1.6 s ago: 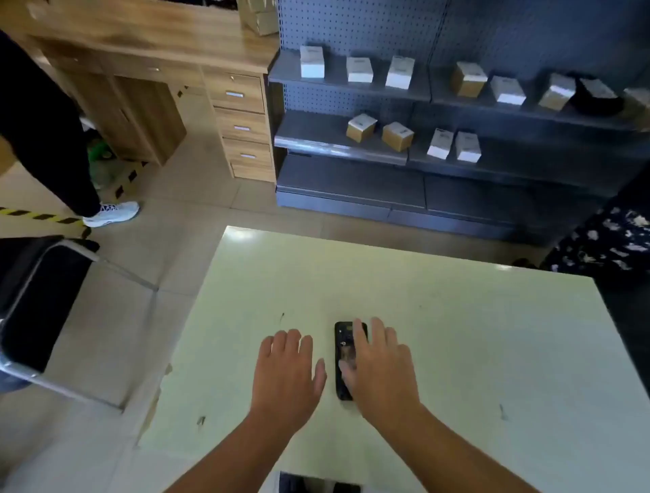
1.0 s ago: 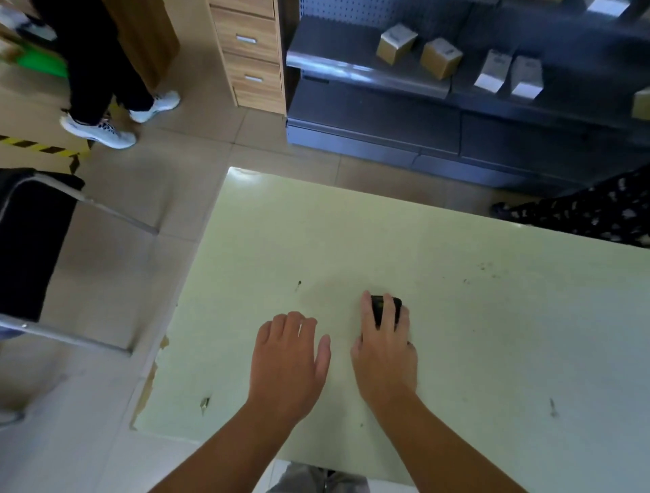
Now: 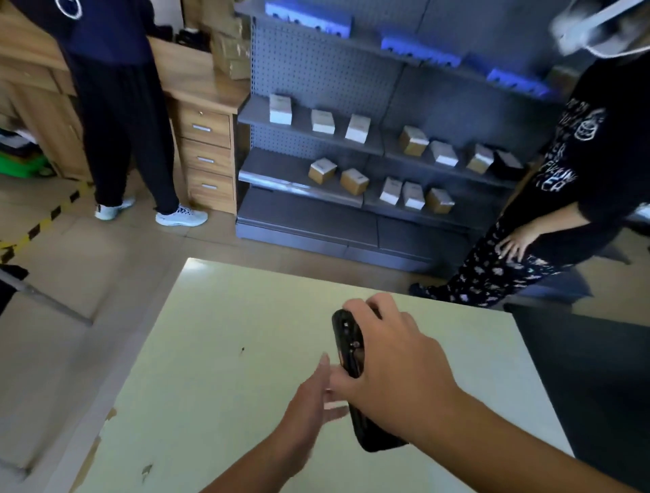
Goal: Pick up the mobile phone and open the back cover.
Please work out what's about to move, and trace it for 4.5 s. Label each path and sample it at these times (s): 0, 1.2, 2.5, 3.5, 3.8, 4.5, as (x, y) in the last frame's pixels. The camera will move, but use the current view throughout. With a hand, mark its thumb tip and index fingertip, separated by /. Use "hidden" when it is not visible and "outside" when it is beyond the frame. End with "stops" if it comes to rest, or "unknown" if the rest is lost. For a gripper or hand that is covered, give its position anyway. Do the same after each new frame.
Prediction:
black mobile phone: (360, 381) (374, 452) (356, 438) (339, 435) (324, 426) (327, 430)
mottled brown phone back cover: hidden (375, 457) (358, 451) (341, 441) hidden hidden
left hand: (332, 359)/(358, 371) (362, 377)/(417, 409) (318, 380)/(375, 393) (306, 382)/(360, 397) (307, 376)/(351, 386) (309, 376)/(356, 391)
right hand: (329, 359)/(341, 310) (402, 382)/(381, 368) (342, 421)/(354, 406) (353, 410)/(344, 403) (324, 397)/(327, 398) (330, 399)/(335, 403)

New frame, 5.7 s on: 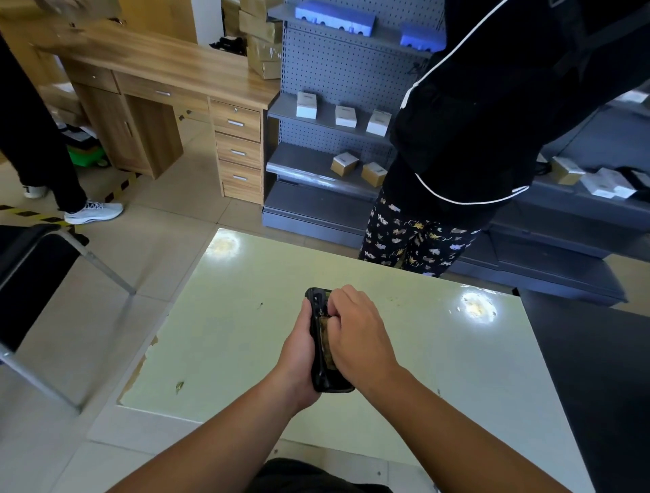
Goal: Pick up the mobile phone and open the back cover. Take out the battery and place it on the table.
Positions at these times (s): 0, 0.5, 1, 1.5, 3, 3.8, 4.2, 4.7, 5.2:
black mobile phone: (324, 341) (314, 313) (313, 306) (317, 307) (306, 322) (303, 326) (318, 320) (326, 317) (320, 317)
mottled brown phone back cover: (327, 346) (319, 326) (317, 322) (326, 320) (369, 318) hidden hidden (353, 366) (353, 366)
black phone battery: hidden hidden hidden hidden (307, 325) (302, 327) (317, 322) (326, 320) (324, 303)
left hand: (307, 297)/(347, 313) (302, 283)/(335, 293) (311, 272)/(326, 279) (305, 267)/(336, 279) (296, 281)/(336, 298) (288, 292)/(323, 305) (302, 286)/(339, 304) (305, 282)/(348, 299) (298, 287)/(339, 300)
right hand: (341, 318)/(334, 318) (323, 298)/(313, 304) (321, 296)/(308, 287) (329, 292)/(323, 288) (373, 298)/(374, 294) (316, 322)/(313, 304) (330, 333)/(318, 317) (349, 325)/(328, 312) (334, 305)/(339, 295)

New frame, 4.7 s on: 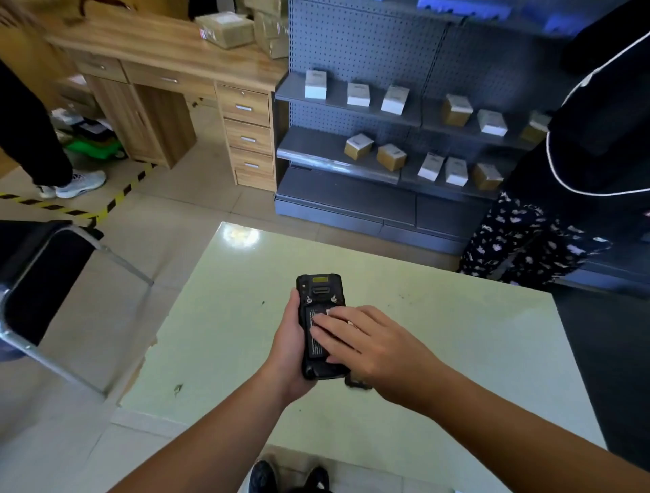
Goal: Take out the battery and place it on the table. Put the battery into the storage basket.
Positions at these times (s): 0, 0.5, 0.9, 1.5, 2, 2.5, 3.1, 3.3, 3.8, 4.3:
black mobile phone: (321, 326) (316, 326) (315, 330) (319, 332) (316, 341) (306, 351) (304, 350) (304, 350) hidden hidden
black phone battery: (317, 333) (316, 315) (317, 323) (318, 332) (331, 344) (339, 353) (434, 387) (523, 432) outside outside
left hand: (296, 289)/(344, 308) (291, 293)/(335, 308) (292, 296)/(335, 313) (305, 306)/(335, 313) (306, 311)/(316, 326) (297, 329)/(292, 330) (354, 382)/(361, 379) (413, 416)/(421, 418) outside outside
right hand: (339, 344)/(319, 326) (325, 318)/(334, 304) (306, 326)/(323, 309) (307, 340)/(323, 316) (318, 347)/(333, 333) (333, 356)/(343, 337) (435, 397)/(438, 376) (533, 449)/(531, 425) outside outside

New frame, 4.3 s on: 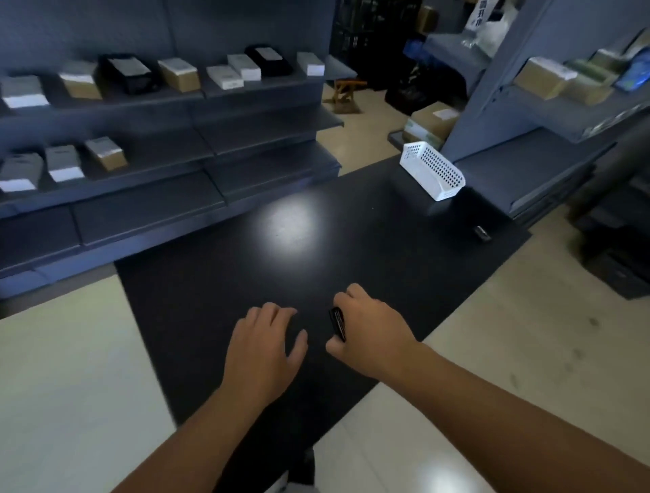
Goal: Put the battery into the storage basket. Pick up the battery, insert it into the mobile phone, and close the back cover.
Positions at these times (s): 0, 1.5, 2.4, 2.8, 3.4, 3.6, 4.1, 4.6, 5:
black phone battery: (337, 323) (471, 176) (425, 180) (431, 181) (431, 181) (431, 181) (431, 181) hidden hidden
black phone battery: (481, 233) (481, 233) (481, 233) (481, 233) hidden hidden hidden (378, 286) (252, 414)
left hand: (304, 334)/(294, 313) (457, 181)/(441, 176) (427, 186)/(414, 187) (435, 190)/(423, 191) (471, 224)/(454, 225) (475, 230)/(457, 230) (464, 243)/(439, 242) (393, 367)/(359, 376) outside
right hand: (328, 336)/(336, 313) (474, 175)/(471, 169) (429, 180)/(429, 174) (459, 175)/(456, 168) (479, 237)/(471, 223) (480, 240)/(471, 224) (467, 229)/(447, 207) (389, 307)/(362, 282) (265, 436)/(223, 412)

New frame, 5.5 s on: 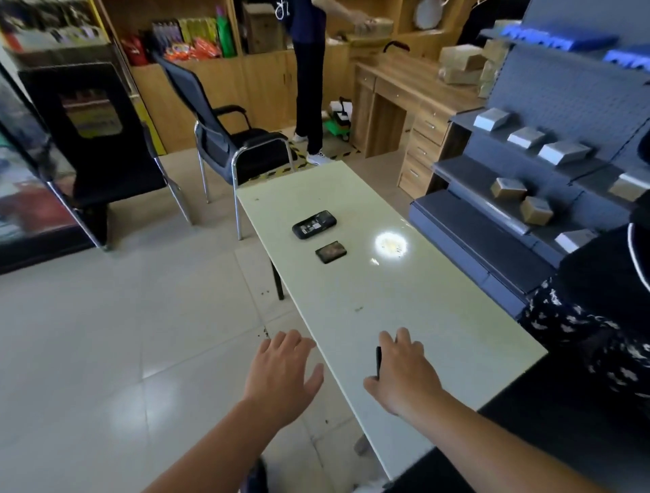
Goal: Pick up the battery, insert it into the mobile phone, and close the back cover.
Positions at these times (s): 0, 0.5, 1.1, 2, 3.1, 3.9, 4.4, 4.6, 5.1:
black mobile phone: (314, 225) (314, 225) (314, 225) (318, 219) (327, 184) (323, 178) (316, 182) (314, 186) (308, 195)
black phone battery: (379, 362) (310, 250) (307, 198) (320, 220) (318, 172) (317, 170) (313, 183) (313, 192) (306, 202)
left hand: (320, 366)/(311, 353) (265, 250)/(266, 248) (290, 193)/(290, 196) (315, 229)/(311, 221) (329, 173)/(342, 187) (327, 166)/(337, 180) (320, 171)/(329, 182) (319, 171)/(328, 190) (313, 182)/(322, 202)
right hand: (366, 370)/(380, 340) (300, 253)/(314, 238) (300, 201)/(309, 191) (311, 214)/(328, 211) (308, 163)/(321, 165) (307, 161)/(319, 168) (299, 168)/(317, 172) (332, 174)/(339, 175) (322, 242)/(342, 246)

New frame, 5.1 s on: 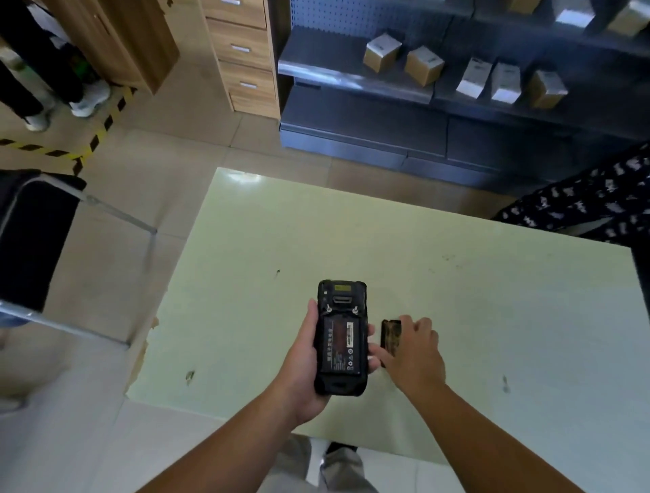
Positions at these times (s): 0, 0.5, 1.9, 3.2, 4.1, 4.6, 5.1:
black mobile phone: (341, 337) (340, 338) (410, 344) (407, 352) (385, 355) (387, 355) (379, 356)
mottled brown phone back cover: (392, 341) (391, 346) (403, 331) (388, 335) (373, 337) (372, 338) (367, 340)
left hand: (317, 301)/(369, 322) (313, 303)/(364, 323) (367, 290)/(433, 311) (403, 312)/(416, 304) (372, 311)/(392, 315) (370, 320)/(392, 327) (359, 324)/(383, 329)
right hand: (374, 345)/(401, 323) (388, 340)/(393, 325) (437, 333)/(435, 311) (418, 335)/(403, 308) (404, 307)/(385, 321) (411, 316)/(393, 338) (405, 330)/(384, 344)

